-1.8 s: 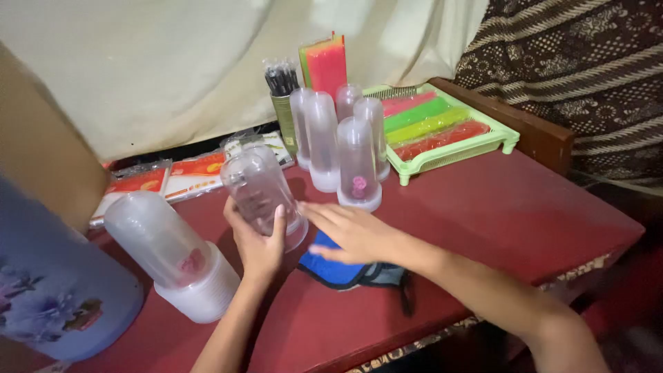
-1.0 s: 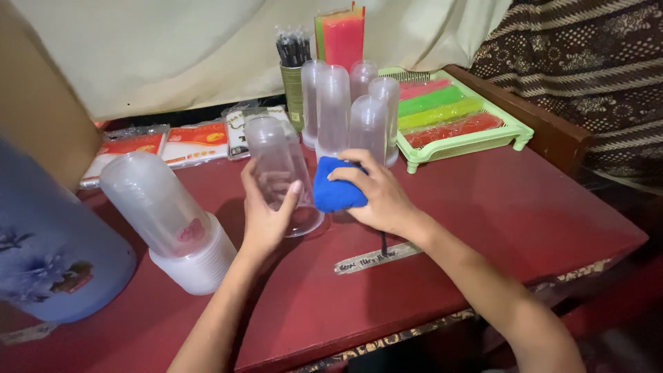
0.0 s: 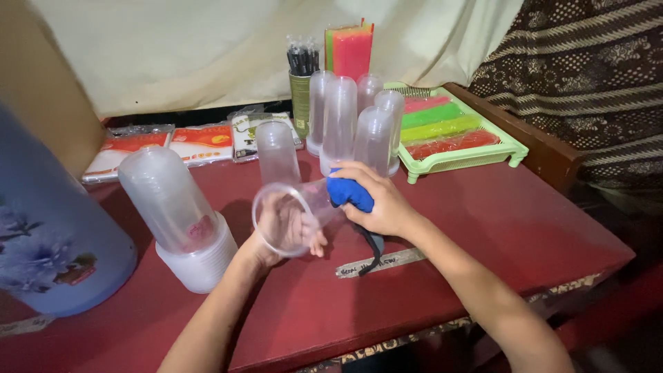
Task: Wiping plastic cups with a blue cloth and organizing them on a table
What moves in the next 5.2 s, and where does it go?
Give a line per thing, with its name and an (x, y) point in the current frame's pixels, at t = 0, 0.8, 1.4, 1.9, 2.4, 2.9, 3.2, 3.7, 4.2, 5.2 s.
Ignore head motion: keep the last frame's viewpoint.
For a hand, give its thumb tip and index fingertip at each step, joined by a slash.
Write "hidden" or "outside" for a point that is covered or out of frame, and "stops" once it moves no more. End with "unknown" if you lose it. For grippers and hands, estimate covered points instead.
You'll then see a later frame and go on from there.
blue cloth with black trim: (351, 196) (357, 239) (342, 230) (344, 196) (319, 281) (341, 197) (318, 244) (318, 246) (332, 214) (330, 208)
clear plastic cup with pink sticker: (306, 210) (299, 203) (300, 203) (309, 215) (314, 214) (317, 221) (310, 215) (311, 217) (314, 226) (308, 231)
left hand: (287, 196)/(317, 201) (281, 190)/(272, 171) (318, 197)/(285, 170) (297, 188)/(317, 183) (287, 186)/(319, 192) (303, 188)/(314, 192) (298, 187)/(300, 188) (301, 183)/(323, 195) (308, 194)/(331, 206) (298, 188)/(332, 202)
right hand: (342, 208)/(333, 177) (326, 202)/(321, 208) (327, 238)/(317, 212) (355, 208)/(336, 187) (318, 300)/(297, 273) (345, 208)/(335, 180) (325, 248)/(302, 228) (328, 246)/(301, 228) (337, 223)/(318, 196) (330, 221)/(319, 187)

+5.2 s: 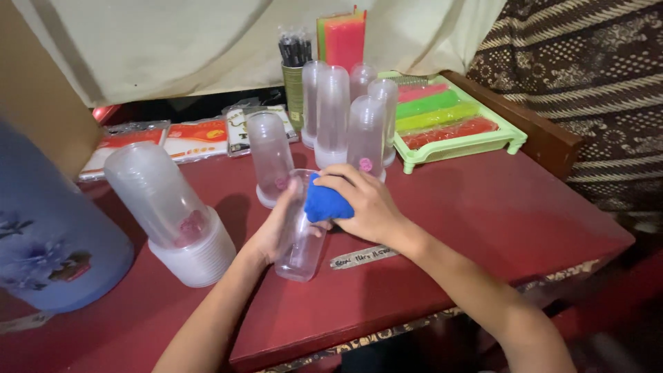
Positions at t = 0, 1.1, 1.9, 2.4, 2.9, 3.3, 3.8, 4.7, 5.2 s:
blue cloth with black trim: (326, 202) (339, 185) (328, 207) (312, 272) (322, 219) (325, 214) (322, 214) (331, 206) (331, 206)
right hand: (327, 216)/(315, 181) (331, 203)/(327, 171) (320, 228)/(313, 193) (300, 303)/(296, 264) (315, 239)/(315, 203) (315, 232)/(316, 199) (313, 232)/(314, 200) (322, 222)/(321, 191) (322, 222)/(322, 192)

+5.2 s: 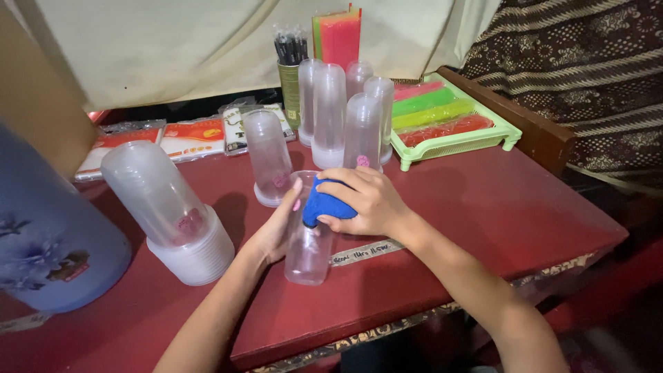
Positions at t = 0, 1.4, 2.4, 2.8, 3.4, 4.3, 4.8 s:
blue cloth with black trim: (328, 203) (314, 251) (318, 235) (319, 233) (318, 231) (312, 257) (339, 183)
clear plastic cup with pink sticker: (310, 228) (303, 212) (314, 210) (312, 210) (311, 212) (299, 207) (313, 218)
left hand: (298, 180)/(330, 195) (287, 176)/(319, 188) (306, 182)/(327, 189) (297, 183)/(323, 185) (308, 192)/(320, 192) (274, 171)/(304, 178) (308, 184)/(310, 174)
right hand: (319, 219)/(319, 189) (302, 279)/(296, 244) (308, 255)/(306, 224) (308, 254)/(306, 222) (308, 253)/(307, 221) (300, 284)/(295, 248) (336, 186)/(337, 159)

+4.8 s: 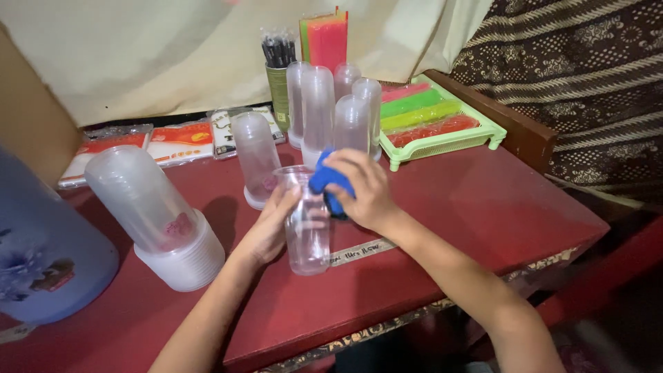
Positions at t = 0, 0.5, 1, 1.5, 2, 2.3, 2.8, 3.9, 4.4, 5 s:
blue cloth with black trim: (330, 183) (335, 187) (336, 192) (330, 190) (322, 196) (325, 193) (343, 187) (324, 200) (307, 233) (303, 227)
clear plastic cup with pink sticker: (306, 220) (302, 219) (300, 218) (293, 193) (300, 195) (309, 219) (302, 194) (298, 205) (288, 201) (279, 192)
left hand: (300, 185)/(302, 175) (283, 176)/(310, 187) (309, 187)/(301, 180) (315, 205)/(282, 167) (321, 231)/(297, 174) (330, 239)/(317, 192) (317, 229)/(289, 177) (296, 180)/(276, 169) (278, 168)/(277, 177) (248, 165)/(280, 173)
right hand: (327, 187)/(328, 161) (330, 169)/(326, 158) (330, 173)/(323, 163) (316, 215)/(309, 188) (316, 230)/(299, 208) (316, 213)/(306, 184) (332, 167)/(326, 161) (313, 201)/(321, 186) (294, 262)/(296, 241) (304, 261)/(287, 247)

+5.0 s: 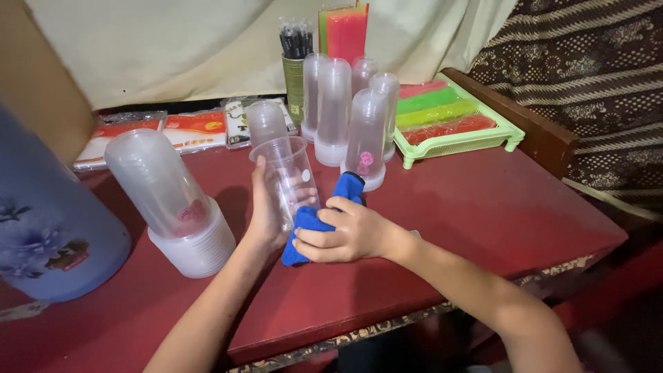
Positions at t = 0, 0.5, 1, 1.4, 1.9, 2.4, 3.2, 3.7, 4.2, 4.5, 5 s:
blue cloth with black trim: (314, 226) (315, 227) (313, 227) (314, 225) (314, 227) (319, 221) (356, 232) (347, 239) stops
clear plastic cup with pink sticker: (289, 189) (290, 188) (291, 188) (290, 191) (289, 190) (285, 189) (290, 193) (296, 185) (319, 169) (319, 170) (301, 151)
left hand: (260, 160)/(290, 170) (260, 162)/(295, 176) (261, 163)/(294, 176) (262, 165)/(291, 179) (263, 165)/(291, 182) (254, 164)/(292, 176) (256, 158)/(287, 174) (255, 166)/(297, 166) (299, 167)/(319, 161) (299, 167)/(316, 161) (290, 163)/(279, 146)
right hand: (313, 260)/(296, 245) (318, 263)/(291, 239) (315, 261)/(294, 237) (310, 260)/(296, 233) (310, 255)/(298, 233) (318, 241)/(305, 221) (322, 261)/(315, 214) (335, 180)/(319, 163) (335, 175)/(322, 162) (336, 178)/(322, 165) (345, 161)/(325, 166)

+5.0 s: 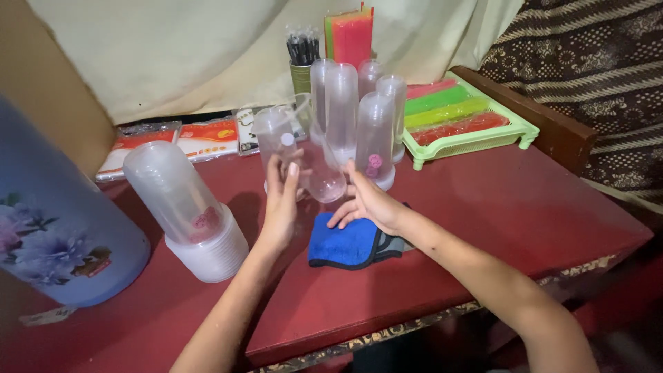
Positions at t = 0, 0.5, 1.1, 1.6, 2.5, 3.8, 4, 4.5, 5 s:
clear plastic cup with pink sticker: (307, 152) (354, 170) (288, 62) (283, 72) (257, 70) (274, 150) stops
stack of clear plastic cups: (375, 141) (375, 141) (375, 141) (375, 141) (375, 141) (375, 141) (375, 141) (370, 139) (347, 151)
left hand: (295, 164)/(284, 148) (327, 203)/(338, 168) (328, 210)/(333, 207) (305, 184)/(264, 152) (282, 178)/(244, 147) (264, 183)/(237, 171) (266, 186)/(239, 173) (303, 190)/(283, 165) (343, 205)/(299, 163)
right hand: (349, 161)/(331, 167) (375, 151)/(351, 136) (292, 85)/(300, 24) (296, 85)/(310, 30) (250, 91)/(275, 38) (372, 145)/(369, 114) (371, 140)/(400, 104) (361, 154)/(389, 129) (350, 159)/(356, 143)

